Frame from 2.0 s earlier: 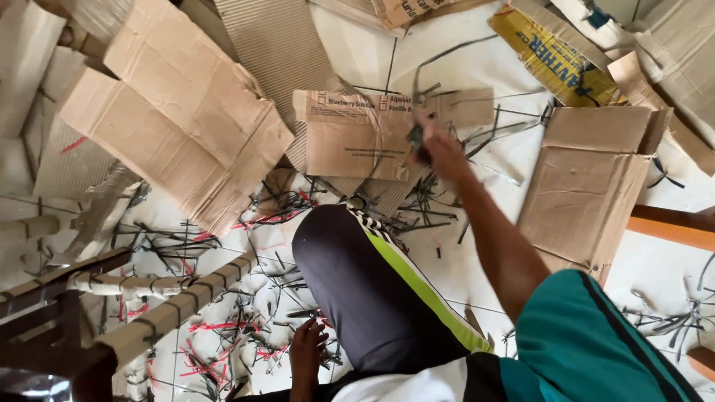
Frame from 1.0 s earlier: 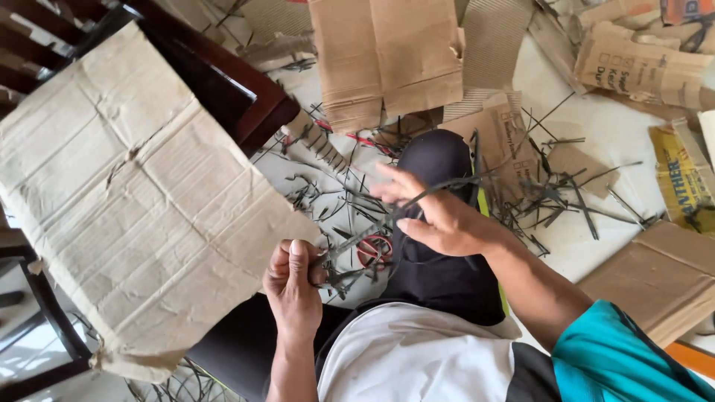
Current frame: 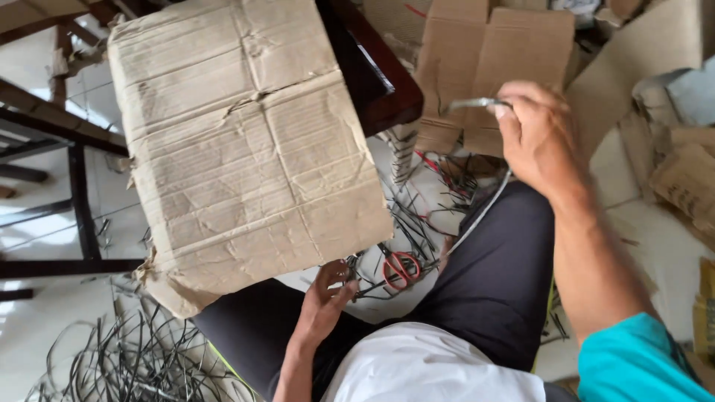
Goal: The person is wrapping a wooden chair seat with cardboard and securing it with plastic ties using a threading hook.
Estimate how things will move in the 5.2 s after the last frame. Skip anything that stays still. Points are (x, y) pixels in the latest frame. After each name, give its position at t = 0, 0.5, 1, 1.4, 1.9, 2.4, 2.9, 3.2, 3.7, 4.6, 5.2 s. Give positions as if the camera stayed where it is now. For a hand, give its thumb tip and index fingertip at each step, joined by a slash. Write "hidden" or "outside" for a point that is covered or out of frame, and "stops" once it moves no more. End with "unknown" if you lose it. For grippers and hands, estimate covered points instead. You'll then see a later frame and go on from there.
large creased cardboard sheet: (251, 151) (249, 134) (165, 77) hidden hidden hidden hidden hidden hidden hidden hidden
long black tie strap: (492, 201) (369, 135) (342, 79) outside hidden hidden hidden hidden hidden hidden hidden
left hand: (355, 285)/(349, 267) (301, 283)/(297, 271) (169, 271)/(175, 271) outside unknown
right hand: (499, 112)/(493, 111) (353, 144)/(365, 138) (314, 101)/(310, 87) unknown

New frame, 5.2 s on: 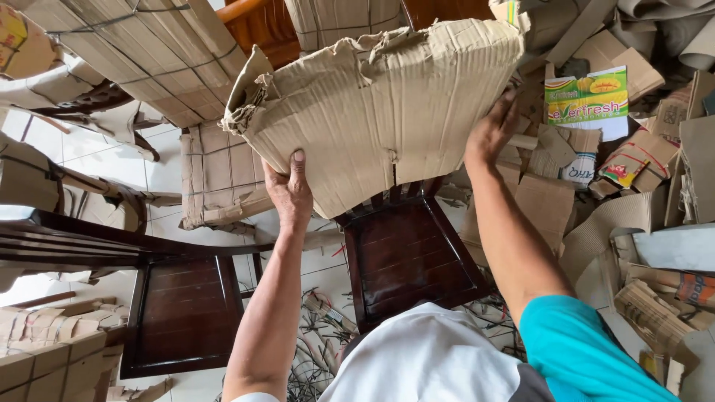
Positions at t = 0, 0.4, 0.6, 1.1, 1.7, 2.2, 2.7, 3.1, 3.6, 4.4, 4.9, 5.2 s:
large creased cardboard sheet: (380, 112) (378, 109) (379, 112) (380, 122) (376, 120) (384, 135) (382, 134) (378, 134) (381, 140) (395, 160) stops
long black tie strap: hidden hidden hidden (512, 75) (504, 60) (501, 60) (500, 55) (499, 55) (496, 53) hidden hidden hidden
left hand: (299, 147)/(284, 143) (273, 128)/(261, 122) (267, 122)/(271, 132) (273, 127)/(274, 128) (274, 121)/(275, 124) (273, 135)/(257, 136) (285, 136)/(283, 136) (283, 130)/(282, 115) (271, 135)/(255, 131) (356, 149)/(324, 118) (368, 133)/(353, 83) (403, 136)/(381, 97)
right hand: (510, 96)/(505, 86) (505, 86)/(487, 92) (501, 91)/(483, 100) (490, 69)/(511, 59) (484, 49)/(504, 64) (487, 65)/(495, 61) (493, 68)/(500, 56) (490, 63)/(498, 57) (491, 71)/(488, 50) (470, 53)/(492, 88) (460, 67)/(485, 91) (462, 69)/(481, 88)

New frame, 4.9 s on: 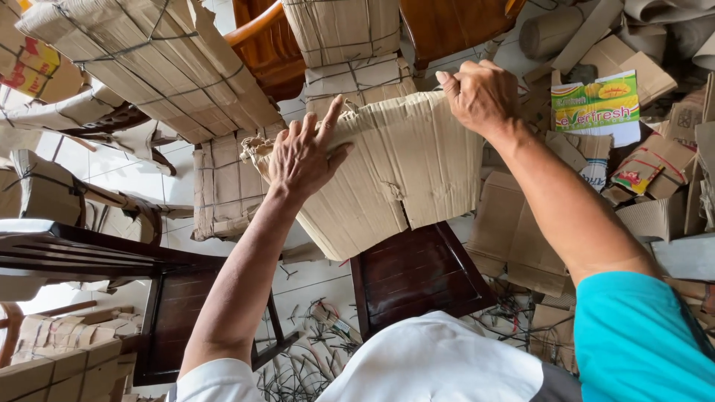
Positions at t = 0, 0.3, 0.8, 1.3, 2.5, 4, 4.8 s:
large creased cardboard sheet: (380, 168) (380, 169) (380, 169) (382, 170) (348, 161) (344, 178) (338, 172)
long black tie strap: hidden hidden hidden hidden (451, 87) (467, 106) (466, 93)
left hand: (354, 146)/(338, 99) (391, 148)/(368, 111) (393, 135)/(362, 113) (402, 140)/(381, 104) (423, 117)/(403, 107) (398, 127)/(398, 109) (336, 151)/(326, 131)
right hand: (441, 80)/(469, 102) (442, 82)/(465, 99) (437, 82)/(459, 100) (427, 112)/(456, 99) (501, 93)/(505, 91) (424, 87)/(429, 92) (437, 91)/(439, 91)

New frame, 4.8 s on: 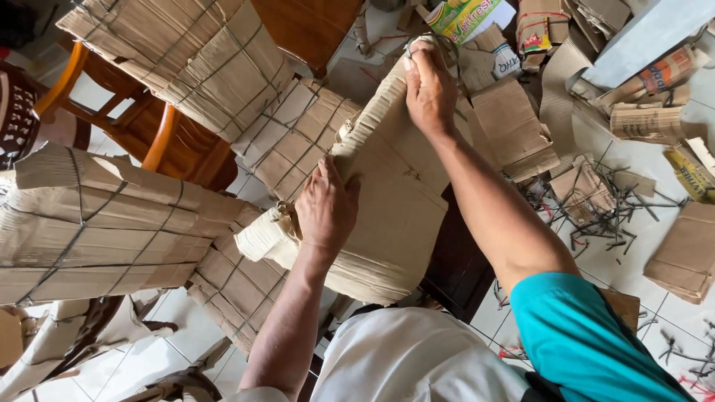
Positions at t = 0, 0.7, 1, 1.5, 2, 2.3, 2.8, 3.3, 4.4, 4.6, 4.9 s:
large creased cardboard sheet: (374, 190) (363, 186) (353, 173) (347, 173) (348, 176) (354, 174) (360, 176) (360, 168) (362, 159) (365, 157) (369, 160)
long black tie strap: (438, 42) (428, 40) (424, 41) (420, 42) (421, 41) (425, 41) (424, 43) (417, 38) (399, 49) (401, 50) (411, 45)
left hand: (358, 175)/(335, 166) (377, 260)/(365, 260) (347, 245)/(296, 232) (292, 217)/(300, 230) (282, 222)/(268, 215) (318, 243)/(293, 217) (333, 230)/(315, 217) (326, 241)/(310, 208) (375, 72)/(407, 52) (391, 66)/(388, 64) (375, 47)/(379, 60)
right hand: (411, 59)/(410, 59) (408, 63)/(409, 61) (411, 64)/(407, 65) (407, 63)/(404, 61) (408, 65)/(403, 57) (409, 67)/(406, 61) (404, 63)/(404, 66) (402, 63)/(400, 64) (387, 63)/(383, 73) (412, 54)/(402, 62) (451, 46)/(437, 51)

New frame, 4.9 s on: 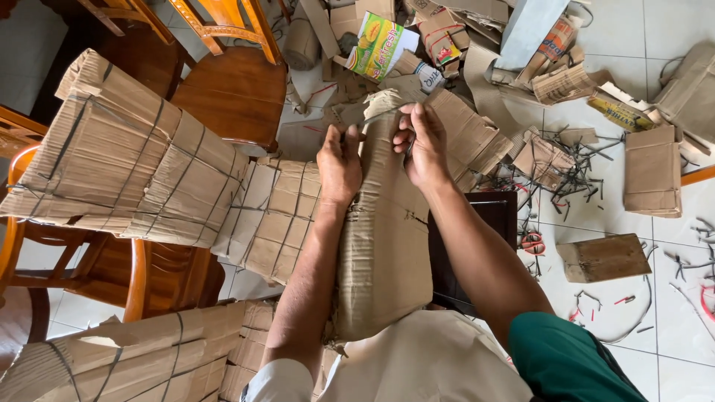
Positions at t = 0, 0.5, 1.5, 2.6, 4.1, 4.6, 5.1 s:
large creased cardboard sheet: (382, 229) (384, 222) (370, 236) (357, 232) (366, 240) (372, 251) (377, 263)
long black tie strap: (380, 115) (373, 105) (405, 197) (384, 164) (378, 213) (375, 222) (375, 224)
left hand: (349, 127)/(355, 136) (341, 126)/(350, 139) (357, 159)/(360, 164) (325, 217)/(326, 222) (326, 274)/(333, 269) (334, 323)/(337, 318) (348, 355)/(349, 346)
right hand: (418, 104)/(404, 111) (406, 77)/(409, 94) (414, 133)/(406, 121) (349, 233)/(383, 180) (375, 357)/(343, 315) (372, 366)/(343, 323) (373, 369)/(347, 328)

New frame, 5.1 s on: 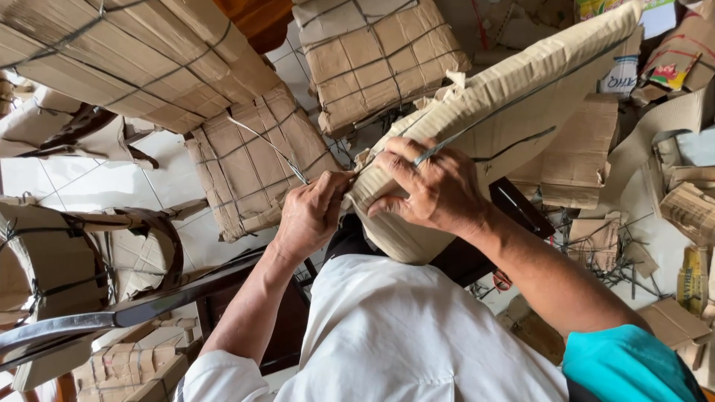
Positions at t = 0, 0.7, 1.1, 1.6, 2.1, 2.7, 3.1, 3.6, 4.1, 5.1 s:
large creased cardboard sheet: (486, 134) (465, 139) (437, 172) (428, 206) (433, 208) (470, 182) stops
long black tie strap: (503, 108) (487, 119) (511, 157) (446, 187) (430, 168) (446, 141) (455, 135) (458, 142) (458, 153) (459, 153)
left hand: (346, 184)/(353, 179) (379, 201)/(346, 183) (380, 201)/(352, 191) (376, 202)/(351, 185) (368, 200)/(349, 183) (353, 225)/(352, 225) (360, 222)/(359, 227) (358, 219)/(361, 225) (356, 228)/(361, 240) (350, 220)/(355, 219)
right hand: (362, 212)/(375, 162) (363, 206)/(372, 156) (432, 224)/(442, 199) (394, 230)/(386, 224) (349, 237)/(346, 244) (352, 235)/(358, 245) (350, 198)/(351, 206) (365, 234)/(367, 246) (357, 228)/(352, 218) (362, 234)/(365, 239)

